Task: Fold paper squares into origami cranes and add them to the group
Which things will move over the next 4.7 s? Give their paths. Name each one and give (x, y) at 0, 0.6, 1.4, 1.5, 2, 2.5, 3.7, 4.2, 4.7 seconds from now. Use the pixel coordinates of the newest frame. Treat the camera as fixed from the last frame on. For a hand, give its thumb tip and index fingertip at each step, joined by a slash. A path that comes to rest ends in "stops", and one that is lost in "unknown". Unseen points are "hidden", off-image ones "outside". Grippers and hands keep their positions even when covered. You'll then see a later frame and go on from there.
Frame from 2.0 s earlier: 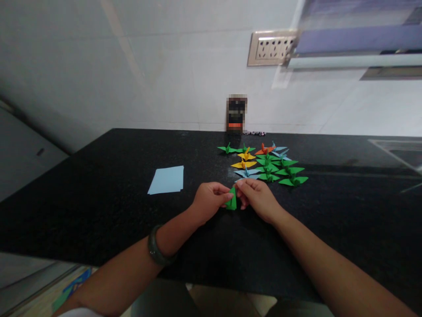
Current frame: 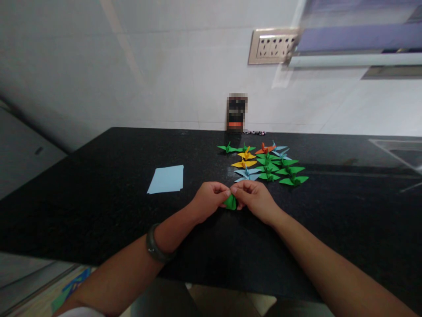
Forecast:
partly folded green origami paper: (231, 202) (233, 199) (231, 185) (231, 190) (238, 190) (232, 189) (231, 199) (232, 198) (234, 186)
left hand: (234, 193)/(231, 197) (229, 193)/(230, 199) (231, 186)/(230, 192) (231, 184)/(231, 186) (237, 193)/(233, 188) (235, 188)/(232, 189) (234, 189)/(230, 192) (230, 188)/(231, 196) (236, 192)/(232, 191)
right hand: (231, 190)/(231, 192) (236, 183)/(237, 189) (233, 186)/(238, 194) (233, 190)/(238, 199) (237, 186)/(237, 189) (234, 189)/(230, 187) (232, 192)/(233, 196) (233, 188)/(234, 196) (237, 183)/(237, 186)

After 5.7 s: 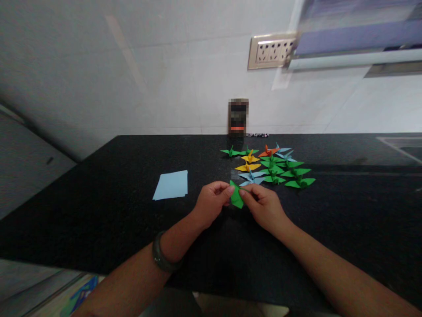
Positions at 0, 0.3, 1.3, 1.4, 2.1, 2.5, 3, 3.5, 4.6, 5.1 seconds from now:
partly folded green origami paper: (236, 195) (236, 186) (232, 181) (233, 181) (237, 184) (236, 184) (240, 190) (238, 191) (234, 181) (236, 182)
left hand: (237, 189)/(235, 192) (239, 193)/(238, 190) (233, 187)/(235, 192) (235, 187)/(238, 192) (240, 189)/(242, 195) (238, 188)/(240, 192) (238, 189)/(241, 193) (238, 189)/(241, 193) (235, 187)/(239, 189) (237, 188)/(239, 185)
right hand: (241, 193)/(238, 195) (243, 190)/(243, 199) (244, 185)/(238, 178) (245, 183)/(240, 178) (246, 184)/(245, 187) (246, 184)/(246, 187) (247, 187)/(244, 188) (246, 189)/(242, 190) (243, 186)/(239, 173) (244, 184)/(241, 174)

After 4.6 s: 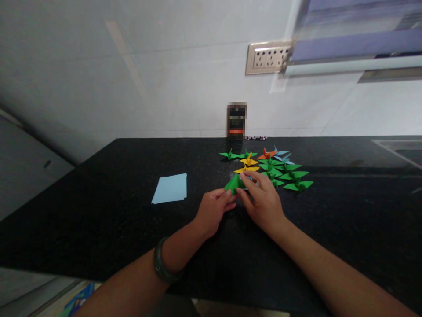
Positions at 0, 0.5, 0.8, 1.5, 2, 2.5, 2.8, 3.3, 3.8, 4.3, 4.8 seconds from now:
partly folded green origami paper: (233, 184) (234, 185) (235, 187) (234, 187) (233, 192) stops
left hand: (234, 190)/(238, 193) (235, 192)/(238, 189) (234, 193)/(237, 188) (234, 192)/(238, 192) (234, 191)/(236, 194) (234, 191)/(236, 194) (230, 190)/(223, 190) (237, 197)/(235, 193) (236, 195)/(236, 195) (239, 198)/(238, 197) (238, 199)/(237, 198)
right hand: (241, 190)/(238, 177) (243, 188)/(239, 177) (245, 186)/(240, 183) (244, 186)/(242, 189) (240, 191)/(235, 196) (241, 192)/(238, 195) (242, 194)/(244, 199) (241, 201)/(239, 201) stops

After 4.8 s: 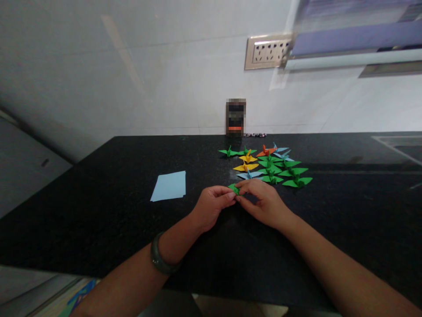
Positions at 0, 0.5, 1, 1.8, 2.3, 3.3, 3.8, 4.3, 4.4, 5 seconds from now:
partly folded green origami paper: (235, 189) (240, 192) (242, 194) (234, 193) (239, 193) (237, 191) (235, 186) (240, 191) stops
left hand: (238, 195)/(237, 195) (242, 203)/(241, 205) (245, 201)/(239, 206) (238, 195)/(239, 193) (233, 186)/(237, 192) (232, 185)/(236, 191) (231, 184)/(235, 190) (239, 191)/(241, 189) (240, 196)/(241, 188) (233, 195)/(239, 192)
right hand: (240, 199)/(239, 196) (247, 184)/(242, 187) (249, 181)/(247, 181) (238, 196)/(232, 199) (239, 196)/(236, 194) (239, 192)/(231, 192) (236, 197)/(229, 199) (237, 191)/(240, 199) (239, 189)/(240, 198) (234, 195)/(240, 199)

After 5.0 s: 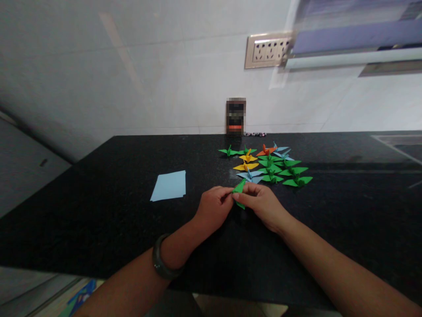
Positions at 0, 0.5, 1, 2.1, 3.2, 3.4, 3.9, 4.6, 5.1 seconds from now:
partly folded green origami paper: (239, 192) (238, 197) (241, 192) (238, 194) (232, 191) (232, 191) (235, 200) (240, 208) (240, 207)
left hand: (233, 195)/(240, 192) (233, 197)/(240, 199) (239, 196)/(243, 195) (237, 190)/(243, 193) (235, 188)/(236, 196) (234, 186)/(237, 195) (239, 192)/(237, 195) (247, 204)/(241, 208) (237, 188)/(244, 199)
right hand: (235, 195)/(241, 199) (236, 194)/(240, 199) (240, 190)/(238, 198) (239, 195)/(232, 202) (237, 190)/(238, 199) (234, 191)/(237, 189) (234, 199)/(238, 197) stops

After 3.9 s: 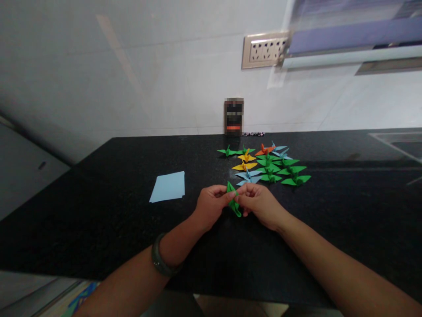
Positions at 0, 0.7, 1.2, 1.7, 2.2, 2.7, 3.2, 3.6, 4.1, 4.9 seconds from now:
partly folded green origami paper: (233, 200) (238, 208) (238, 208) (235, 209) (234, 209) (233, 211) (237, 215) (239, 197) stops
left hand: (237, 192)/(236, 195) (245, 204)/(239, 208) (235, 188)/(242, 199) (236, 191)/(235, 205) (235, 192)/(234, 205) (234, 192)/(233, 205) (238, 200)/(237, 209) (233, 191)/(231, 193) (237, 198)/(237, 195) (240, 198)/(236, 197)
right hand: (233, 199)/(237, 197) (235, 192)/(236, 196) (237, 194)/(238, 194) (236, 193)/(238, 197) (236, 192)/(239, 196) (236, 194)/(238, 197) (236, 190)/(241, 200) (244, 181)/(242, 188) (240, 191)/(240, 193) (244, 190)/(241, 187)

